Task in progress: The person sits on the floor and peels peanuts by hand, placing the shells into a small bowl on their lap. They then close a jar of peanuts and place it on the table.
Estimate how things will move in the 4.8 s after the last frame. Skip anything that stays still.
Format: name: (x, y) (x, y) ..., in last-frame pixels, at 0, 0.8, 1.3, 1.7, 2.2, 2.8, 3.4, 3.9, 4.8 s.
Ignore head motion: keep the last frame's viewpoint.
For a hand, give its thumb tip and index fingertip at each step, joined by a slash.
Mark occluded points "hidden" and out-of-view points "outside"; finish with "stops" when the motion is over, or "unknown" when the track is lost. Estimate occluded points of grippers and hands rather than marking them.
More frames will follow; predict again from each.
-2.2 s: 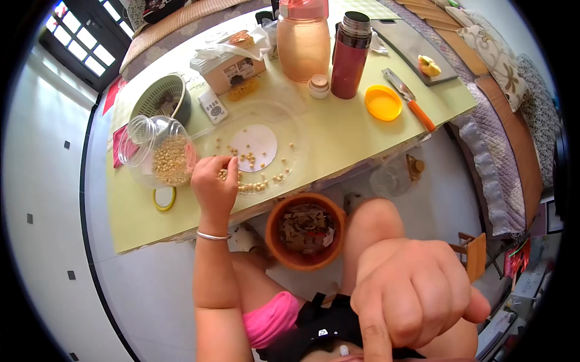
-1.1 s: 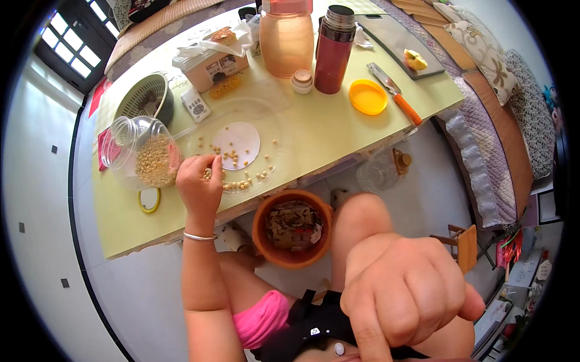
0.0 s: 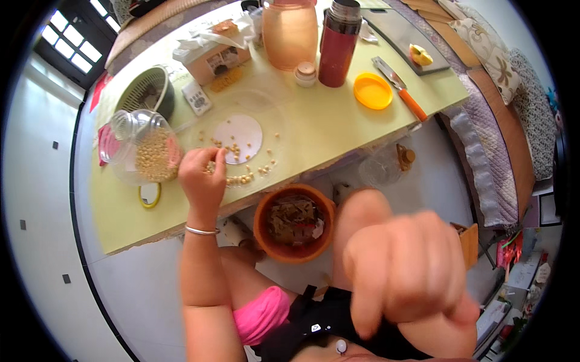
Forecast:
left hand: (221, 151)/(218, 153) (226, 152)/(223, 154) (231, 155)/(229, 152) (242, 158)/(240, 151) (239, 151)/(239, 148) (233, 162)/(234, 152) (222, 141)/(223, 135) (223, 156)/(224, 149) (220, 158)/(221, 150)
right hand: (476, 298)/(417, 299) (333, 87)/(316, 105) (269, 120)/(271, 125) (285, 133)/(281, 133) (269, 134)/(267, 133) (253, 129)/(251, 136) (247, 131)/(240, 146) (245, 137)/(241, 145) (246, 134)/(242, 142)

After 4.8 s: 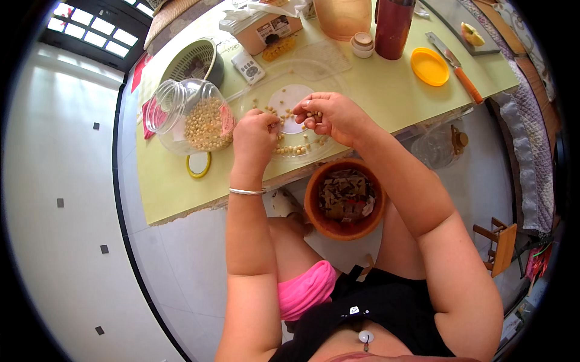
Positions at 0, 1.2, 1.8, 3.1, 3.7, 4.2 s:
handful of small pale peanuts: (314, 117) (314, 118) (311, 114) (312, 113) (310, 114) (318, 104)
left hand: (274, 128)/(275, 120) (282, 119)/(280, 118) (262, 115)/(257, 101) (288, 120)/(283, 108) (285, 106)/(285, 100) (287, 118)/(285, 111)
right hand: (303, 103)/(298, 111) (300, 104)/(297, 111) (303, 98)/(295, 108) (305, 98)/(297, 104) (301, 99)/(295, 107) (312, 87)/(304, 95)

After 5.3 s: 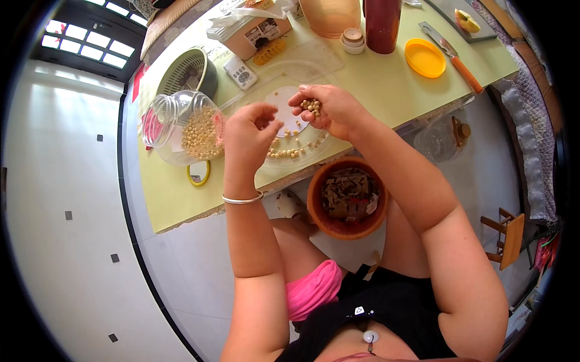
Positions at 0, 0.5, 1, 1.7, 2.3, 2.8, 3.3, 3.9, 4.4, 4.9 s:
left hand: (280, 124)/(275, 112) (280, 139)/(279, 132) (281, 112)/(278, 107) (284, 131)/(286, 125) (295, 140)/(296, 127) (292, 138)/(295, 133) (284, 110)/(282, 106) (311, 145)/(323, 131) (288, 114)/(288, 105) (263, 156)/(255, 139)
right hand: (301, 90)/(293, 102) (293, 101)/(290, 107) (293, 95)/(291, 110) (294, 99)/(292, 105) (303, 86)/(297, 96) (299, 91)/(298, 98) (297, 102)/(294, 110) (305, 88)/(302, 92) (297, 95)/(294, 103) (295, 97)/(293, 105)

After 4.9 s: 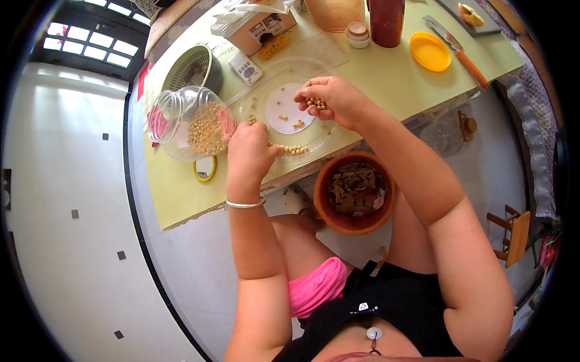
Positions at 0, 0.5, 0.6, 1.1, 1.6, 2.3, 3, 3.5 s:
handful of small pale peanuts: (316, 104) (315, 106) (315, 106) (315, 110) (229, 70) hidden hidden hidden
left hand: (271, 150)/(262, 133) (273, 135)/(273, 130) (277, 127)/(276, 123) (279, 110)/(282, 101) (299, 122)/(296, 119) (267, 127)/(257, 128) (273, 133)/(259, 135) (293, 128)/(289, 123)
right hand: (302, 91)/(300, 99) (300, 93)/(298, 101) (301, 91)/(297, 101) (310, 92)/(300, 104) (217, 51)/(213, 62) (266, 61)/(268, 58) (286, 127)/(275, 128) (319, 120)/(299, 122)

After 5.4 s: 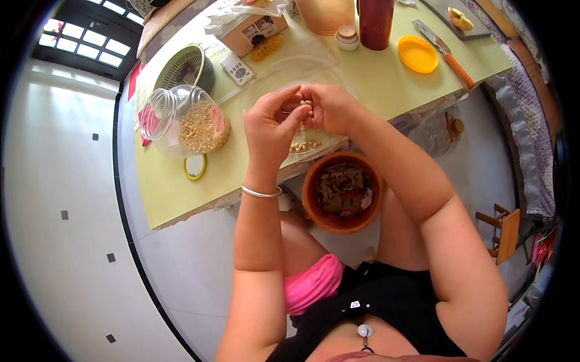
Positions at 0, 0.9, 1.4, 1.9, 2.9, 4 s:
handful of small pale peanuts: (306, 109) (314, 108) (324, 91) (321, 96) (312, 106) (319, 95)
left hand: (303, 103)/(300, 97) (284, 116)/(282, 111) (305, 114)/(304, 103) (297, 112)/(297, 108) (285, 97)/(283, 92) (287, 105)/(288, 100)
right hand: (297, 85)/(291, 98) (302, 98)/(297, 104) (314, 69)/(304, 83) (305, 84)/(302, 92) (296, 91)/(293, 102) (307, 79)/(303, 88)

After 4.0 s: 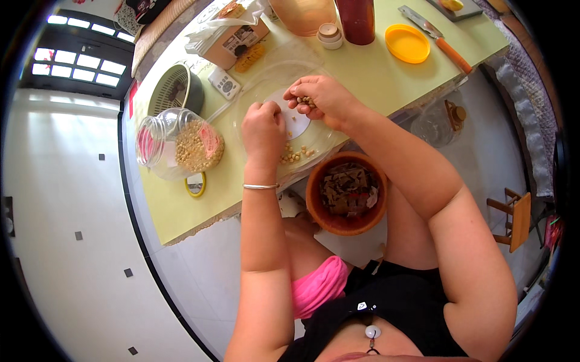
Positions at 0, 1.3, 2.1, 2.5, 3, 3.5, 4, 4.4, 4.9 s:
handful of small pale peanuts: (306, 101) (300, 116) (300, 109) (298, 113) (299, 114) (298, 116) (299, 119) (293, 123) (295, 122)
left hand: (277, 114)/(278, 109) (282, 140)/(282, 136) (258, 149)/(254, 140) (278, 161)/(266, 153) (282, 165)/(264, 155) (268, 155)/(265, 145) (263, 148)/(263, 143) (270, 128)/(265, 123) (271, 145)/(269, 139)
right hand: (292, 86)/(289, 96) (283, 107)/(281, 114) (284, 95)/(281, 109) (282, 104)/(278, 113) (281, 104)/(278, 113) (282, 108)/(279, 115) (281, 110)/(278, 117) (274, 111)/(275, 126) (277, 112)/(277, 121)

